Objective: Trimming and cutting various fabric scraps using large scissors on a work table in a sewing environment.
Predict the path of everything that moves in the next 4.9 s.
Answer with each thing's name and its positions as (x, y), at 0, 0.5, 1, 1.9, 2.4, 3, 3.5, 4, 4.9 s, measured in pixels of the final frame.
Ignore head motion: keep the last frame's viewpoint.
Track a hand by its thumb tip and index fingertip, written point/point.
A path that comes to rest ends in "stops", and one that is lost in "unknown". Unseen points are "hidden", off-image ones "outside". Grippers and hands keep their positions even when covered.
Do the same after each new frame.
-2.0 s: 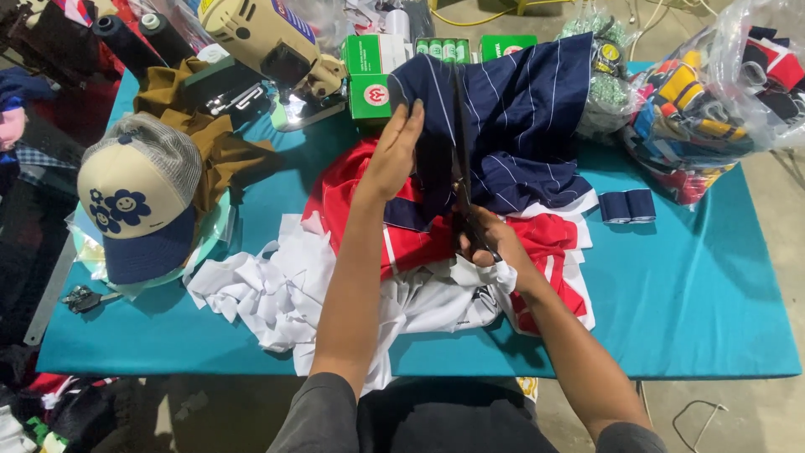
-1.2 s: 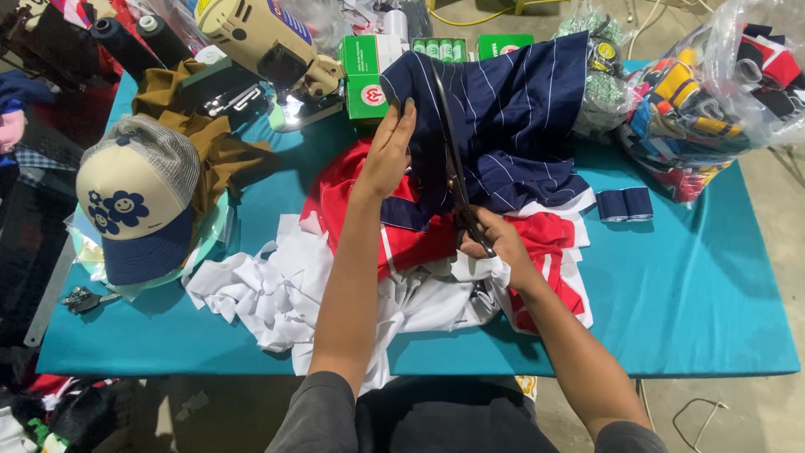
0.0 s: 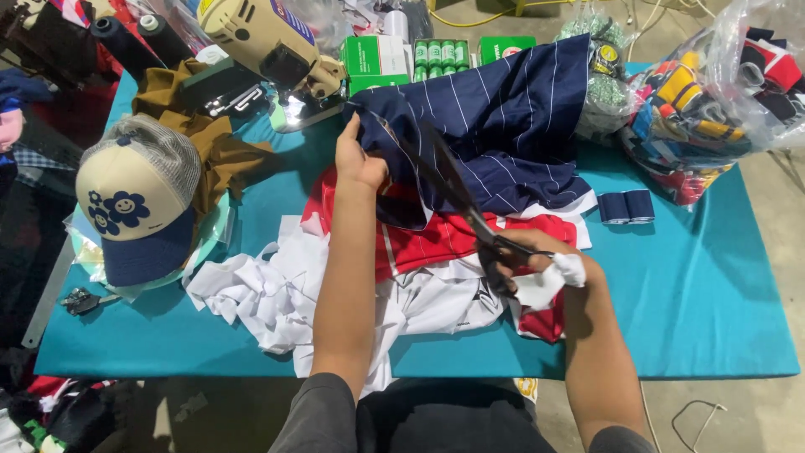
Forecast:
large black tailor scissors: (470, 214) (515, 174) (495, 187) (468, 203) (481, 181) (484, 177) (484, 176) (481, 173) (479, 180)
navy pinstriped fabric: (484, 136) (488, 135) (480, 140) (484, 133) (500, 130) stops
left hand: (360, 105)/(378, 101) (407, 151)/(424, 110) (414, 117)/(415, 119) (377, 108)/(386, 98) (431, 126)/(438, 112) (445, 132)/(449, 113) (442, 131)/(447, 111) (439, 132)/(443, 112) (429, 126)/(433, 110)
right hand: (530, 270)/(483, 259) (566, 232)/(500, 211) (544, 243)/(507, 237) (499, 259)/(469, 244) (490, 252)/(468, 232) (487, 246)/(473, 232) (487, 239)/(474, 229) (480, 232)/(478, 231) (485, 242)/(475, 232)

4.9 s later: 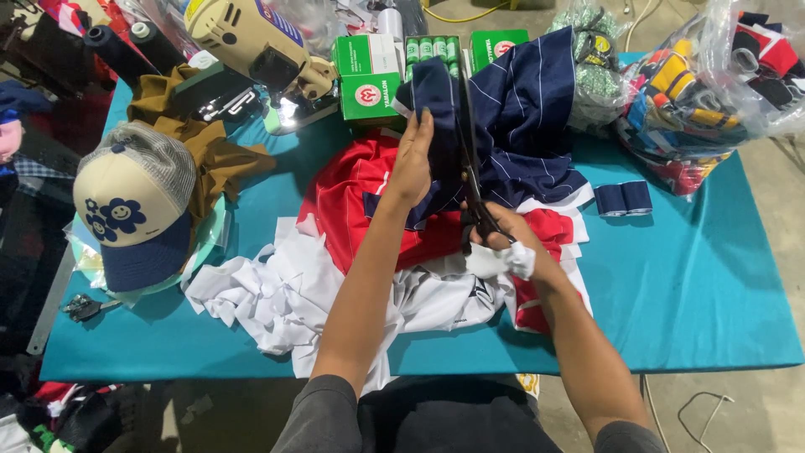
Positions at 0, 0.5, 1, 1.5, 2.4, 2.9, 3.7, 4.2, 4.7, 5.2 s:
large black tailor scissors: (469, 176) (506, 174) (494, 177) (487, 180) (478, 196) (467, 211) (464, 185) (464, 177) stops
navy pinstriped fabric: (493, 126) (474, 128) (470, 132) (465, 133) (482, 130) (474, 127) (485, 129) stops
left hand: (421, 123)/(425, 106) (362, 102)/(385, 84) (382, 105)/(396, 99) (379, 96)/(395, 102) (374, 102)/(376, 83) (371, 95)/(368, 85) (425, 118)/(422, 97) (428, 116)/(429, 88) (422, 117)/(424, 90) (420, 112)/(426, 88)
right hand: (476, 238)/(467, 229) (582, 236)/(513, 220) (557, 235)/(489, 218) (541, 230)/(502, 238) (537, 250)/(497, 243) (510, 264)/(474, 251) (489, 253)/(461, 225) (478, 253)/(463, 227) (470, 236)/(462, 226) (464, 233)/(463, 225)

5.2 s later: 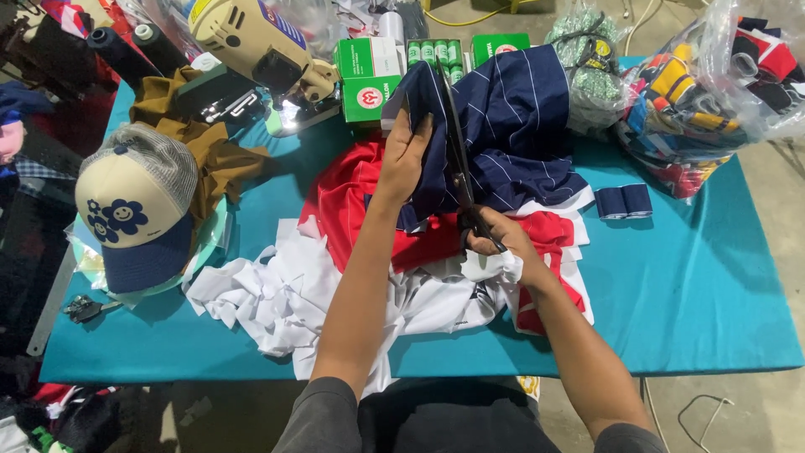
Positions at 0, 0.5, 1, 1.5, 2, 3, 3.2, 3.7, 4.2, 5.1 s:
large black tailor scissors: (460, 180) (459, 180) (466, 190) (485, 254) (468, 242) stops
navy pinstriped fabric: (485, 132) (485, 132) (485, 134) (469, 142) (467, 134) (483, 151) (476, 154) (488, 156) (489, 149) (485, 158)
left hand: (421, 117)/(427, 94) (419, 114)/(426, 95) (409, 120)/(411, 97) (361, 105)/(372, 99) (434, 137)/(421, 143) (435, 121)/(433, 162) (435, 122)/(448, 139) (457, 143)/(468, 135) (447, 128)/(446, 115) (465, 143)/(484, 138)
right hand: (464, 236)/(464, 229) (463, 235)/(463, 232) (488, 252)/(467, 237) (529, 298)/(504, 248) (491, 237)/(494, 176) (529, 125)/(511, 155) (505, 125)/(488, 138) (528, 121)/(519, 139) (549, 108)/(540, 112) (500, 160)/(512, 108)

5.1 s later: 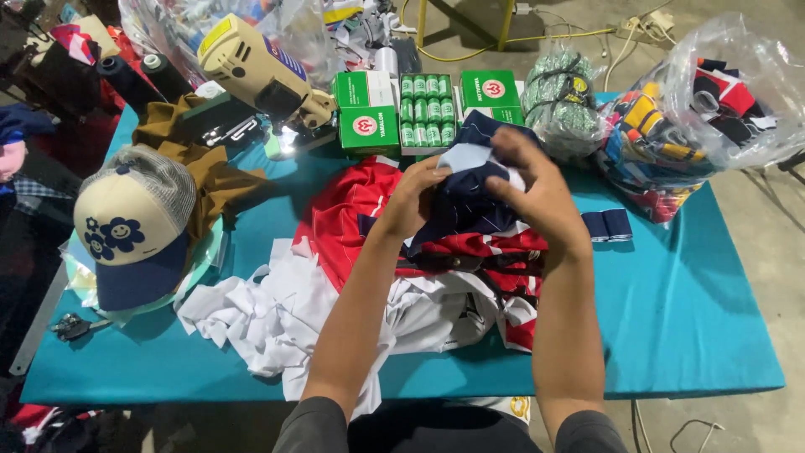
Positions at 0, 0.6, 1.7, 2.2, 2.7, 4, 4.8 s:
left hand: (453, 168)/(471, 164) (407, 145)/(431, 174) (369, 127)/(393, 146) (391, 140)/(393, 150) (374, 133)/(379, 137) (396, 137)/(385, 162) (383, 130)/(371, 164)
right hand: (485, 184)/(496, 137) (491, 205)/(489, 185) (514, 280)/(510, 266) (516, 295)/(511, 265) (528, 299)/(515, 289) (504, 322)/(465, 301) (525, 336)/(474, 323)

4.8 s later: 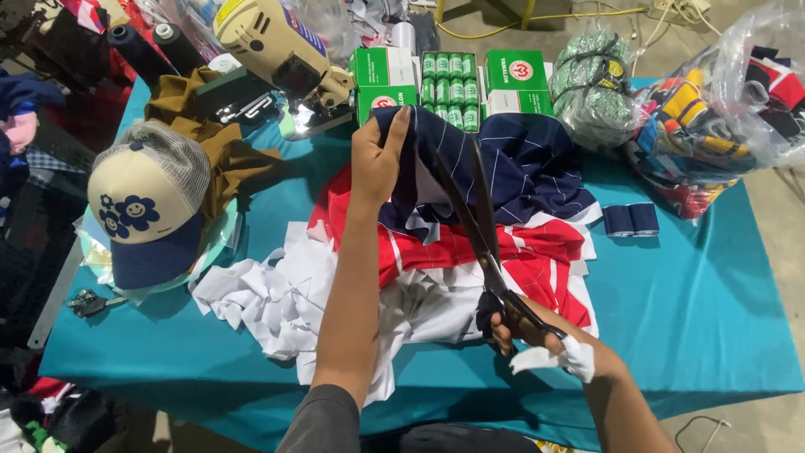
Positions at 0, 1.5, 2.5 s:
large black tailor scissors: (487, 263) (482, 257) (454, 196)
left hand: (407, 114)/(392, 151) (424, 122)/(426, 158) (426, 123)/(439, 141)
right hand: (550, 337)/(493, 318) (505, 321)/(483, 300) (460, 273)/(449, 258)

